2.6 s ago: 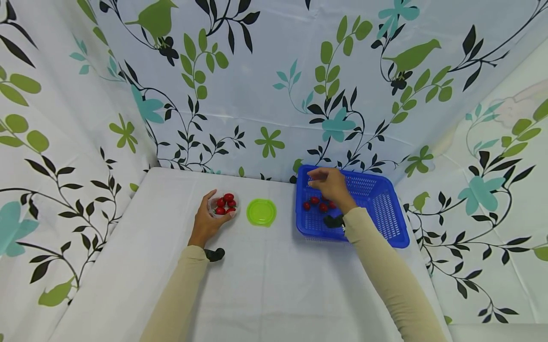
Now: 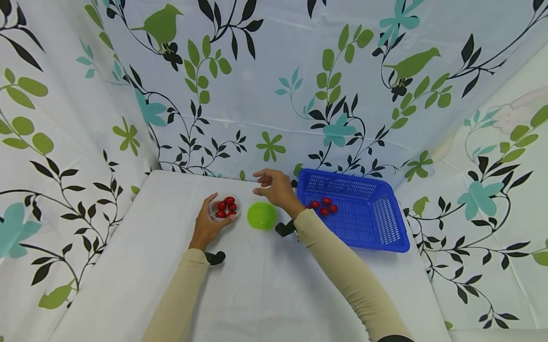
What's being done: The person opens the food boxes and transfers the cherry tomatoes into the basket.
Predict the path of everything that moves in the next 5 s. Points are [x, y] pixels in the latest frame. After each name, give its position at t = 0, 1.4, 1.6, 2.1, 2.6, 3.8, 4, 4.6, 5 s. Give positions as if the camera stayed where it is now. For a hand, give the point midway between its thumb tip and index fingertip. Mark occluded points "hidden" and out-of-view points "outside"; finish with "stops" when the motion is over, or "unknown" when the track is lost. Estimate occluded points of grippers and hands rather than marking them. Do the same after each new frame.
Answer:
right hand: [250, 183] [233, 195] [231, 196] [228, 198] [225, 199] [220, 204] stops

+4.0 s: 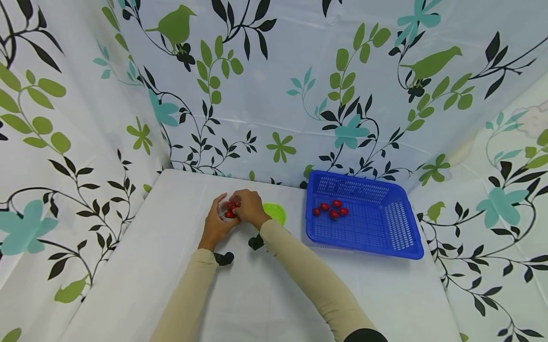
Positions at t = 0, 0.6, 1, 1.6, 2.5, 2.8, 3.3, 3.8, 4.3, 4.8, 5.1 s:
red cherry tomato: [235, 203] [235, 205] [235, 205] [236, 202] [250, 195] [257, 194] [267, 195] [281, 195] [293, 194] [303, 193] [310, 194]
right hand: [228, 205] [227, 207] [227, 206] [230, 203] [245, 196] [251, 194] [261, 195] [276, 194] [286, 194] [297, 192] [304, 193]

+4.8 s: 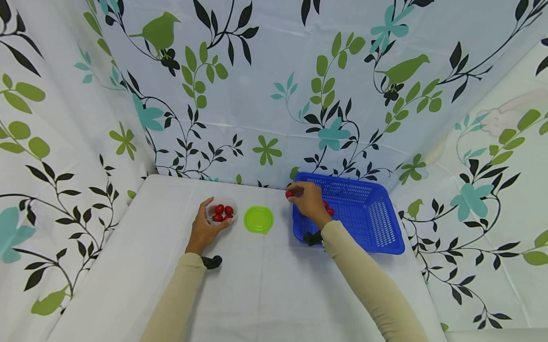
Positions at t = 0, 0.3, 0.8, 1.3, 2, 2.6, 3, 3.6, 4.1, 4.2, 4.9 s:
red cherry tomato: [289, 194] [295, 195] [307, 196] [319, 197] [330, 199] [333, 200] [336, 205] [337, 209] stops
right hand: [283, 194] [290, 194] [301, 195] [314, 197] [325, 197] [329, 201] [331, 204] [332, 207] [332, 210] [332, 211] [335, 205]

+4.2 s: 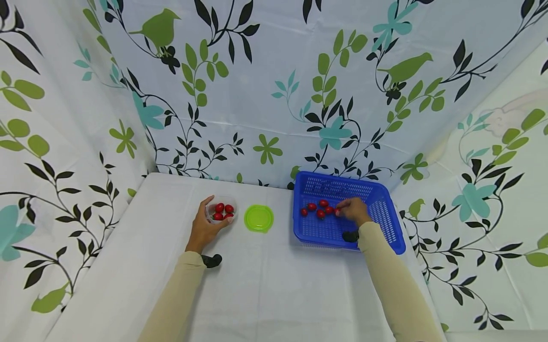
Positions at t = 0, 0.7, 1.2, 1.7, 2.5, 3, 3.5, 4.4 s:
right hand: [333, 210] [336, 205] [321, 189] [298, 185] [274, 187] [261, 188] [235, 193] [219, 199]

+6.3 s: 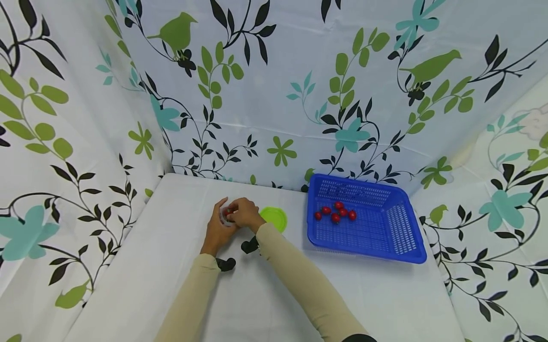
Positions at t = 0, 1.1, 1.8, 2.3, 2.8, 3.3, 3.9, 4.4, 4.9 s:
red cherry tomato: [229, 213] [231, 208] [241, 203] [252, 199] [265, 194] [278, 193] [295, 190] [308, 190] [322, 193]
right hand: [223, 212] [228, 206] [237, 201] [248, 197] [261, 193] [275, 191] [293, 189] [306, 190] [319, 193]

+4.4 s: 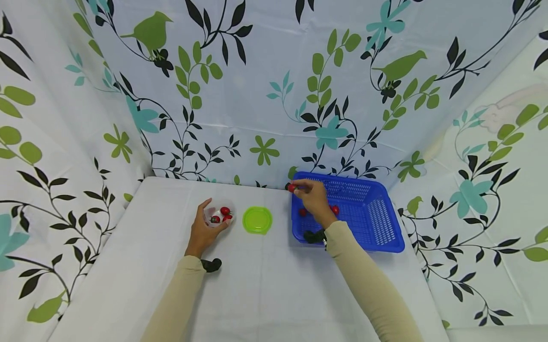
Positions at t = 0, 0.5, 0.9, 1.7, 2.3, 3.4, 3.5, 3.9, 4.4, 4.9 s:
red cherry tomato: [291, 188] [305, 190] [312, 193] [324, 197] [328, 204] [327, 211] [326, 211] [328, 213] [332, 221] [332, 221]
right hand: [289, 188] [302, 190] [309, 192] [320, 198] [326, 205] [324, 210] [323, 211] [325, 211] [323, 199] [302, 185]

